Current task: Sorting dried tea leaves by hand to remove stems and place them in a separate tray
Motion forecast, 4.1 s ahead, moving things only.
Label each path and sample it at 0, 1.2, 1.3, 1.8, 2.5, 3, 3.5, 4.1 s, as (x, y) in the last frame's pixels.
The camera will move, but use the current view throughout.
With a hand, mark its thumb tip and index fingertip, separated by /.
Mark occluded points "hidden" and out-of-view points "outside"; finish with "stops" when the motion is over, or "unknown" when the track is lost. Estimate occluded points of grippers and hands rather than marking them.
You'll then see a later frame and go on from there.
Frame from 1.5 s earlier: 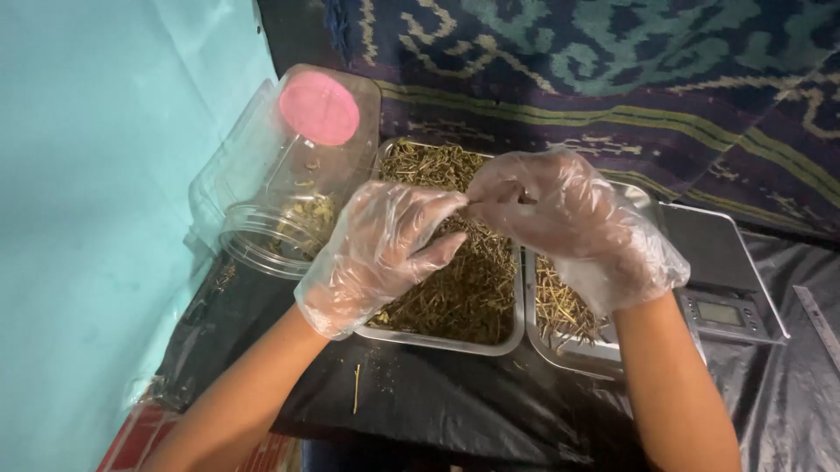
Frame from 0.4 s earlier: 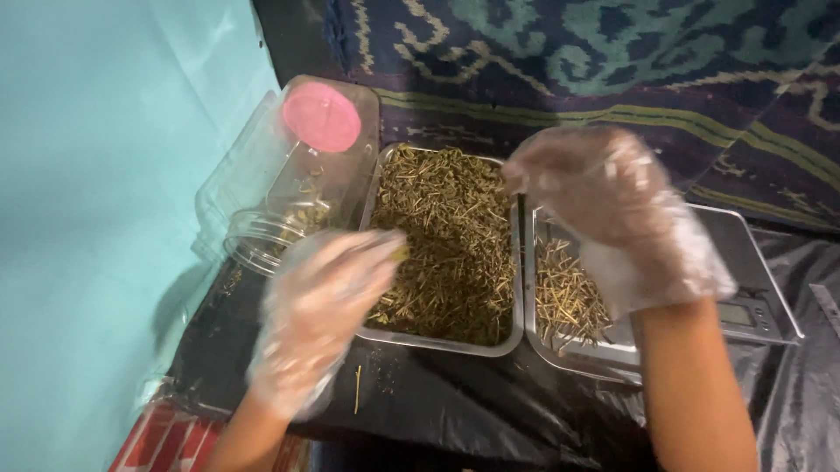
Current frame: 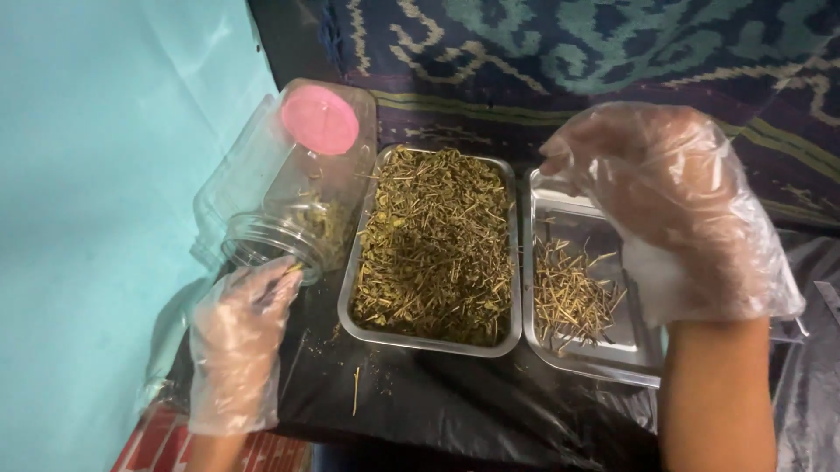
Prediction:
left hand: (295, 284)/(284, 270) (399, 199)/(413, 197) (400, 198)/(412, 203) (429, 217)/(432, 209) (414, 206)/(422, 203) (385, 192)/(398, 213) (419, 200)/(420, 210) (413, 204)/(413, 215)
right hand: (623, 154)/(593, 143) (442, 238)/(429, 229) (442, 234)/(434, 225) (471, 200)/(483, 202) (494, 227)/(489, 218) (443, 231)/(430, 214) (471, 242)/(461, 237) (425, 248)/(420, 244)

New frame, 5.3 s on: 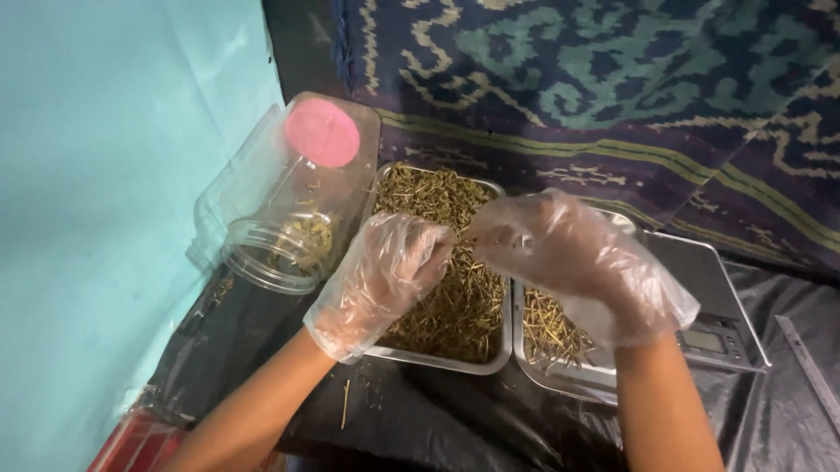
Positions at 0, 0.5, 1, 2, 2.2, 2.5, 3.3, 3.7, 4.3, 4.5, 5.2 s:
left hand: (435, 234)/(462, 222) (460, 255)/(448, 235) (439, 243)/(437, 231) (441, 241)/(441, 232) (446, 243)/(441, 231) (443, 237)/(439, 225) (428, 233)/(436, 229) (436, 224)/(433, 211) (429, 226)/(430, 228) (441, 235)/(436, 238) (446, 239)/(436, 239)
right hand: (479, 242)/(459, 229) (568, 285)/(546, 265) (516, 239)/(500, 231) (461, 242)/(447, 228) (482, 243)/(461, 223) (526, 247)/(508, 243) (474, 261)/(456, 244) (487, 258)/(456, 233) (429, 271)/(438, 267) (447, 252)/(432, 243) (472, 244)/(449, 225)

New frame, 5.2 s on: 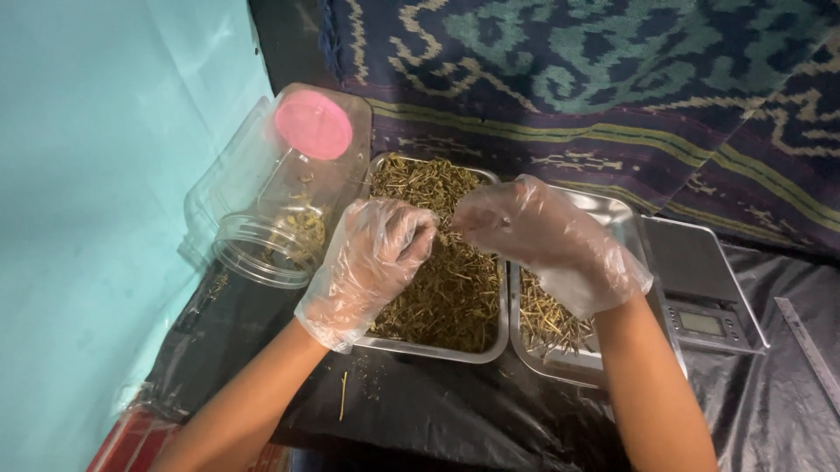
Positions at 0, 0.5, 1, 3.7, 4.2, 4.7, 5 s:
left hand: (436, 231)/(426, 231) (424, 223)/(422, 219) (420, 222)/(424, 214) (385, 234)/(399, 218) (376, 223)/(449, 243) (416, 213)/(415, 213) (403, 209)/(410, 203)
right hand: (463, 235)/(439, 217) (466, 220)/(459, 212) (604, 231)/(575, 230) (523, 264)/(471, 250) (535, 258)/(476, 266) (557, 211)/(550, 207) (485, 215)/(482, 223)

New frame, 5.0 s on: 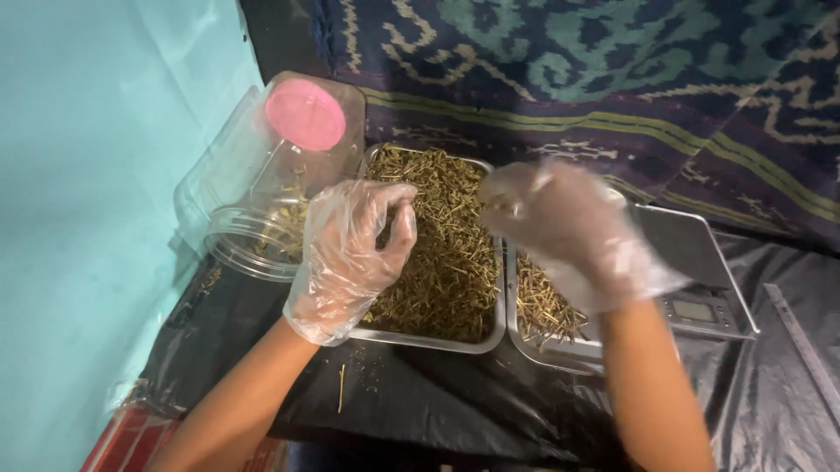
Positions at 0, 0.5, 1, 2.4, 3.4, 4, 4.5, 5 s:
left hand: (403, 201)/(411, 195) (403, 204)/(410, 194) (410, 200)/(409, 199) (408, 203)/(415, 197) (443, 220)/(435, 216) (441, 237)/(442, 211) (424, 244)/(421, 235) (269, 256)/(278, 237)
right hand: (486, 208)/(482, 216) (406, 289)/(438, 222) (430, 225)/(416, 197) (424, 260)/(418, 253) (466, 226)/(437, 207) (459, 235)/(436, 211) (466, 224)/(464, 206) (526, 212)/(516, 191)

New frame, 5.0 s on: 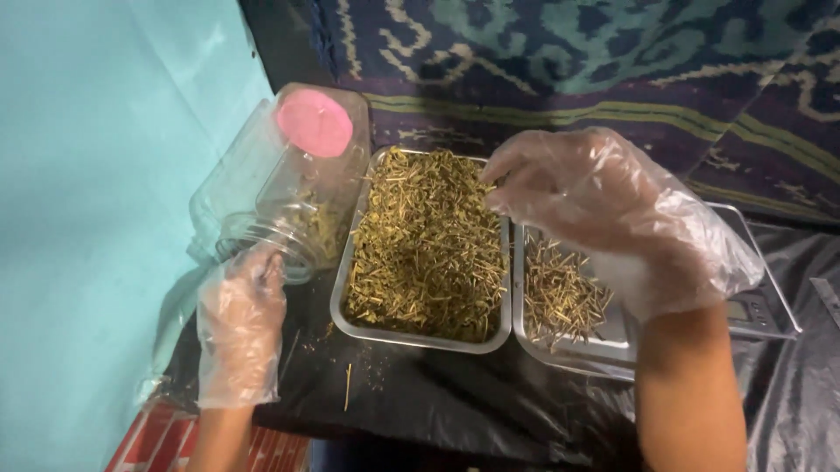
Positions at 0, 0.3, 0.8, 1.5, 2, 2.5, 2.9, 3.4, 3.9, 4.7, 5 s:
left hand: (273, 260)/(281, 241) (295, 265)/(291, 266) (406, 175)/(415, 162) (371, 177)/(392, 182) (394, 182)/(404, 200) (415, 206)/(412, 199) (443, 213)/(427, 199) (291, 288)/(283, 285) (289, 276)/(289, 268) (401, 199)/(407, 210) (388, 187)/(405, 213)
right hand: (500, 208)/(492, 187) (486, 205)/(483, 190) (479, 241)/(441, 230) (402, 230)/(398, 231) (427, 247)/(435, 258) (447, 204)/(430, 205) (459, 205)/(444, 200) (555, 148)/(550, 139) (496, 170)/(483, 175) (434, 230)/(423, 206) (446, 230)/(435, 212)

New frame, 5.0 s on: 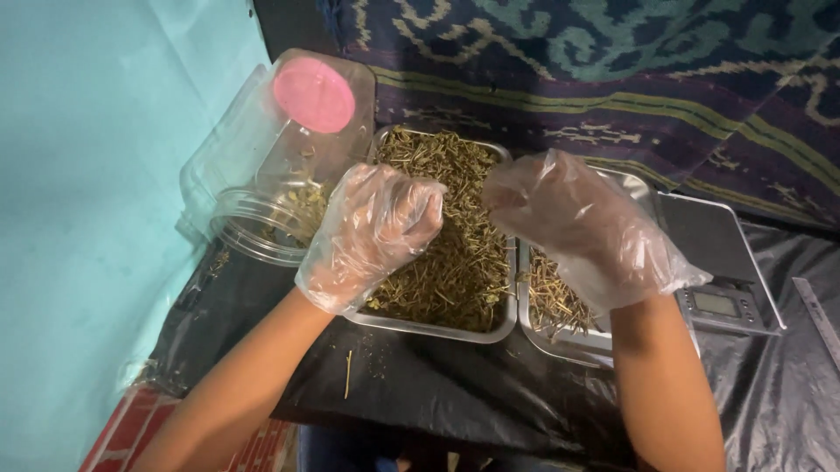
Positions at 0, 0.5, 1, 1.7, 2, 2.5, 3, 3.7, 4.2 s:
left hand: (406, 178)/(425, 207) (414, 176)/(421, 211) (422, 197)/(419, 211) (417, 189)/(429, 193) (424, 189)/(434, 192) (434, 185)/(428, 197) (422, 198)/(423, 221) (417, 191)/(416, 214) (412, 185)/(417, 213)
right hand: (456, 224)/(444, 205) (464, 231)/(457, 225) (432, 234)/(444, 236) (590, 264)/(493, 191) (621, 269)/(505, 193) (462, 239)/(449, 231) (466, 207)/(443, 200) (452, 236)/(431, 195) (468, 232)/(464, 224)

